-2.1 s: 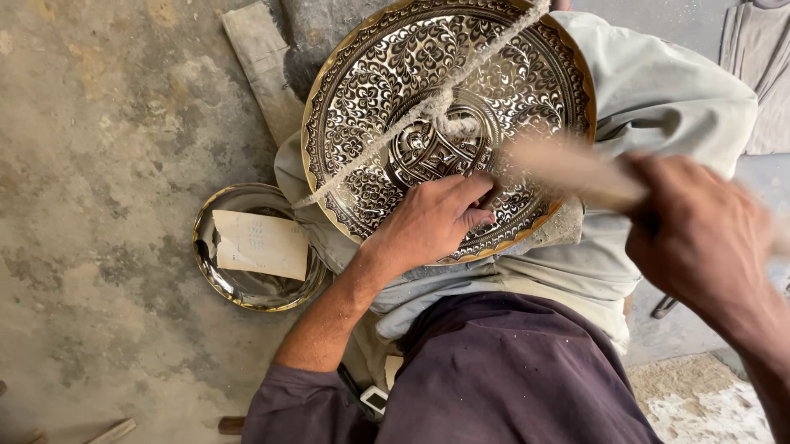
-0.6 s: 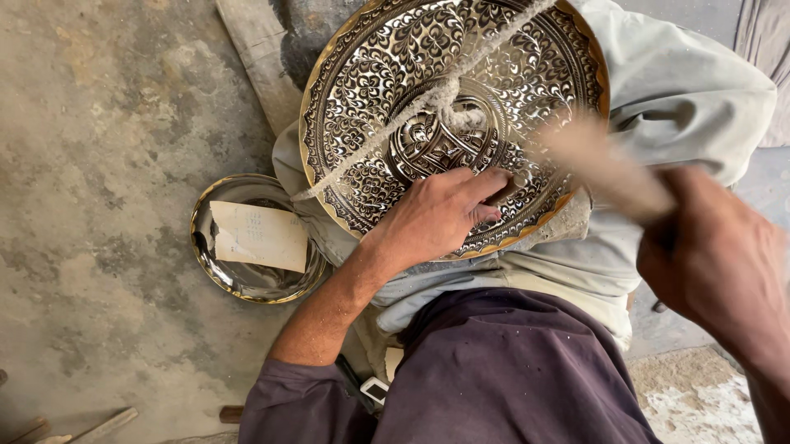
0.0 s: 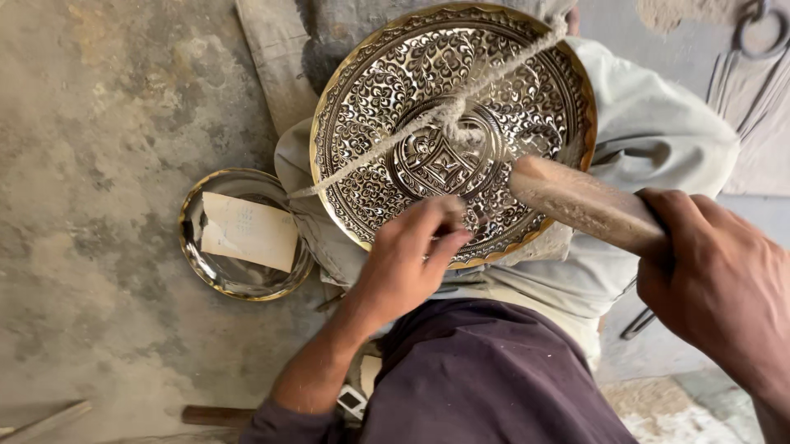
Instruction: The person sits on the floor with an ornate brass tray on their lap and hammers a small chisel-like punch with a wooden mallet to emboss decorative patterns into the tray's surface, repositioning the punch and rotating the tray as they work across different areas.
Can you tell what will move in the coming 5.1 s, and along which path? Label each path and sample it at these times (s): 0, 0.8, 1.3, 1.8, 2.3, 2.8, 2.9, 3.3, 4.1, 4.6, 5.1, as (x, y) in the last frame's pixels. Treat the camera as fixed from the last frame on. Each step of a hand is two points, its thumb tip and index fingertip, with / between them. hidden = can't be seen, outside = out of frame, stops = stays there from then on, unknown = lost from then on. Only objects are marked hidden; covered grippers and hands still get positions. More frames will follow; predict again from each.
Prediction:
wooden mallet stick: (654, 232) (501, 138) (492, 156) (598, 124) (474, 172) (513, 156) (539, 142) (548, 142) (524, 154) (513, 164) (594, 198)
small metal punch: (449, 216) (412, 224) (413, 221) (408, 230) (417, 230) (417, 228) (420, 232) (419, 234) hidden hidden hidden
left hand: (464, 233)/(459, 219) (437, 221)/(422, 229) (441, 217)/(422, 222) (436, 221)/(420, 224) (439, 221)/(421, 227) (438, 223)/(421, 223) (437, 222)/(420, 222) (438, 221)/(417, 216) (436, 221)/(420, 220) (436, 223)/(423, 223) (415, 232)/(400, 226)
right hand: (653, 252)/(650, 197) (519, 133)/(494, 115) (480, 157)/(454, 131) (562, 126)/(544, 95) (475, 163)/(436, 136) (498, 159)/(461, 138) (488, 163)/(455, 144) (488, 155)/(457, 125) (498, 166)/(472, 135) (499, 168)/(485, 142) (547, 193)/(529, 164)

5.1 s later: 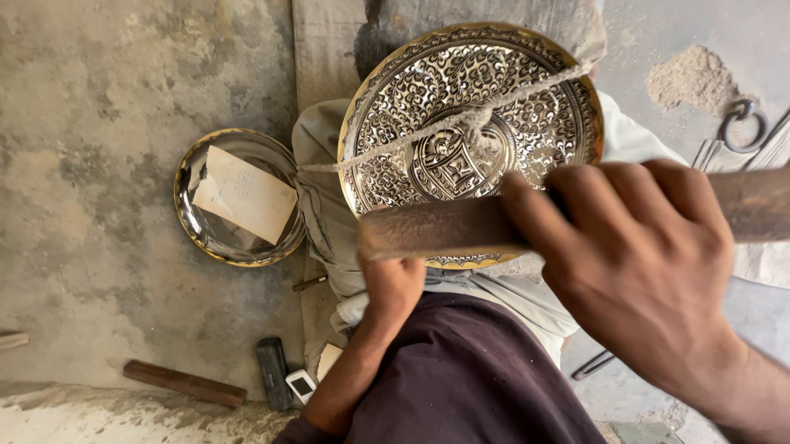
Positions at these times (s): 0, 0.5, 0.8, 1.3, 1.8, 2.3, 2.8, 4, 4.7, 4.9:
wooden mallet stick: (592, 216) (619, 301) (630, 334) (627, 336) (733, 365) (751, 348) (662, 286) (669, 256) (648, 270) (638, 279)
small metal punch: hidden (309, 232) (317, 245) (451, 246) (396, 199) (384, 239) (498, 209) (529, 219) (527, 222) (520, 223)
ornate embossed brass tray: (469, 148) (469, 148) (469, 148) (541, 202) (508, 175) (518, 175) (503, 162) stops
left hand: (416, 224)/(403, 215) (317, 222)/(309, 219) (333, 241)/(337, 223) (469, 248)/(446, 247) (420, 191)/(406, 195) (406, 242)/(394, 229) (513, 234)/(512, 210) (510, 238)/(524, 219) (502, 236)/(523, 221) (500, 239)/(517, 223)
right hand: (552, 205)/(543, 174) (590, 285)/(595, 283) (610, 313)/(635, 286) (603, 331)/(634, 304) (648, 333)/(676, 307) (764, 313)/outside (621, 303)/(656, 278) (641, 278)/(667, 240) (634, 285)/(657, 250) (627, 287)/(643, 252)

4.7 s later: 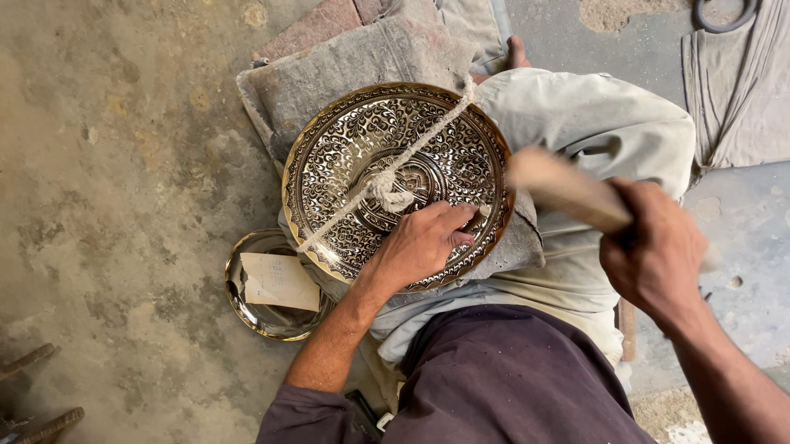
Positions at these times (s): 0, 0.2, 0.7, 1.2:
wooden mallet stick: (611, 210) (610, 220) (613, 232) (602, 233)
right hand: (606, 229)/(609, 187) (606, 232)/(602, 193) (619, 250)/(616, 207) (611, 256)/(605, 214)

